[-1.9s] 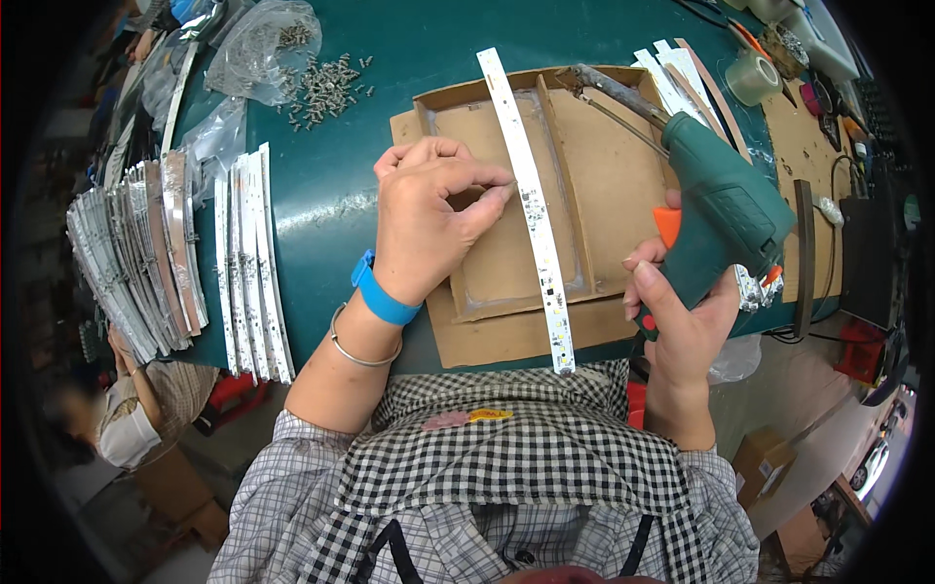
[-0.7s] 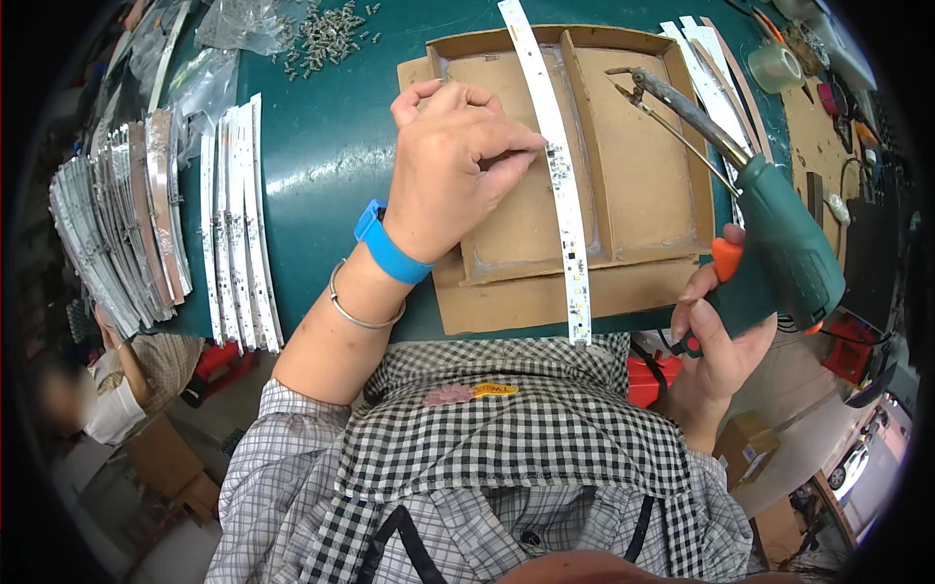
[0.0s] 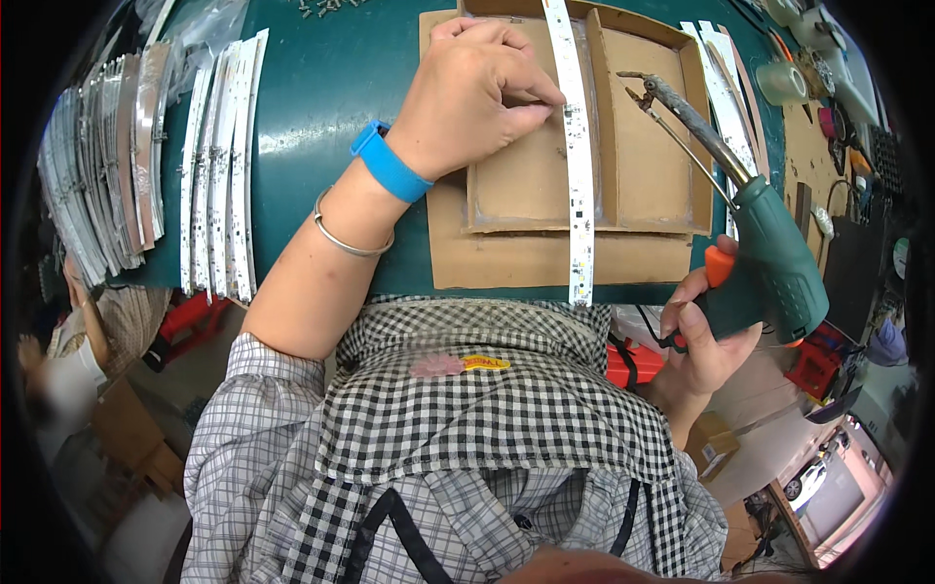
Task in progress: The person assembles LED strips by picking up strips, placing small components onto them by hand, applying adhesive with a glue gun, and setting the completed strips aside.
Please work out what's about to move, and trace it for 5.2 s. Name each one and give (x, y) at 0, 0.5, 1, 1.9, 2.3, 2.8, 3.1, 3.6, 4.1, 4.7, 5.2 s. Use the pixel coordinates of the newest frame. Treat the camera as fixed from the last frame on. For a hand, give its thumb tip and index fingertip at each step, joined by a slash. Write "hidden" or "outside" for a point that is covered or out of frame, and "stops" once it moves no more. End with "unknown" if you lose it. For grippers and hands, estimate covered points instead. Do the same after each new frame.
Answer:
green soldering gun with orange trigger: (767, 241) (765, 242) (758, 239) (744, 244) (750, 247) (752, 242) (768, 189) (677, 94) (688, 101) stops
white LED strip: (576, 126) (576, 126) (576, 126) (576, 126) (576, 126) (576, 126) (576, 126) (601, 126) stops
left hand: (539, 107)/(555, 102) (549, 107)/(560, 98) (559, 110)/(576, 110) (558, 102)/(555, 99) (563, 110)/(569, 103) (565, 101)/(568, 99) (568, 106)/(572, 98) (570, 109)/(572, 103) stops
right hand: (689, 300)/(729, 235) (685, 298)/(725, 236) (678, 301)/(717, 235) (669, 301)/(716, 245) (675, 303)/(716, 245) (680, 299)/(715, 239) (678, 238)/(731, 185) (601, 169)/(676, 113) (603, 167)/(670, 120) stops

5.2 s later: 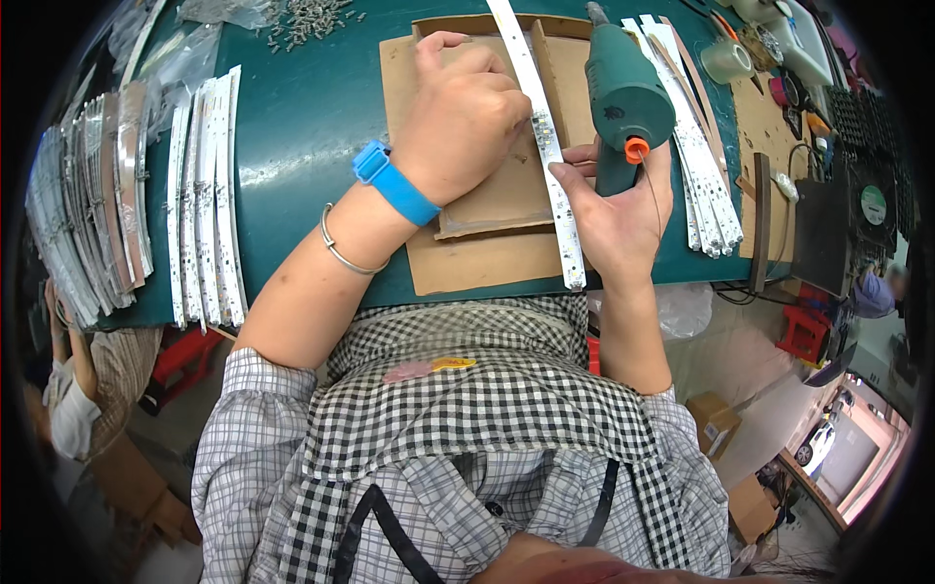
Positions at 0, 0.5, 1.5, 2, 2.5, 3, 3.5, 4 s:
green soldering gun with orange trigger: (627, 92) (624, 92) (704, 202) (706, 199) (698, 214) (746, 215) (750, 212) (781, 236)
left hand: (516, 118)/(526, 110) (517, 115)/(527, 107) (518, 113)/(519, 112) (522, 112)/(524, 108) (524, 116)/(529, 113) (527, 112)/(529, 110) (511, 111)/(511, 102) (612, 447)/(624, 500)
right hand: (561, 164)/(613, 113) (559, 162)/(617, 108) (663, 277)/(678, 217) (662, 276)/(675, 224) (637, 287)/(670, 233) (678, 288)/(708, 214) (679, 278)/(702, 209) (705, 268)/(728, 205)

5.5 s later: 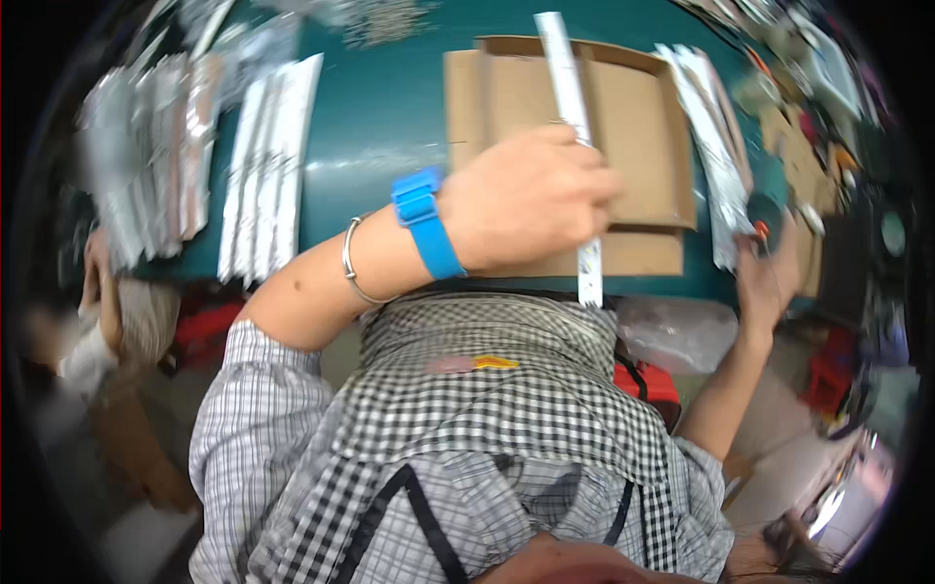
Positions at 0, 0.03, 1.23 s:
green soldering gun with orange trigger: (765, 204) (767, 207) (808, 206)
white LED strip: (581, 139) (576, 138) (745, 130)
left hand: (572, 219)/(587, 209) (568, 226)/(582, 213) (276, 191)/(304, 181)

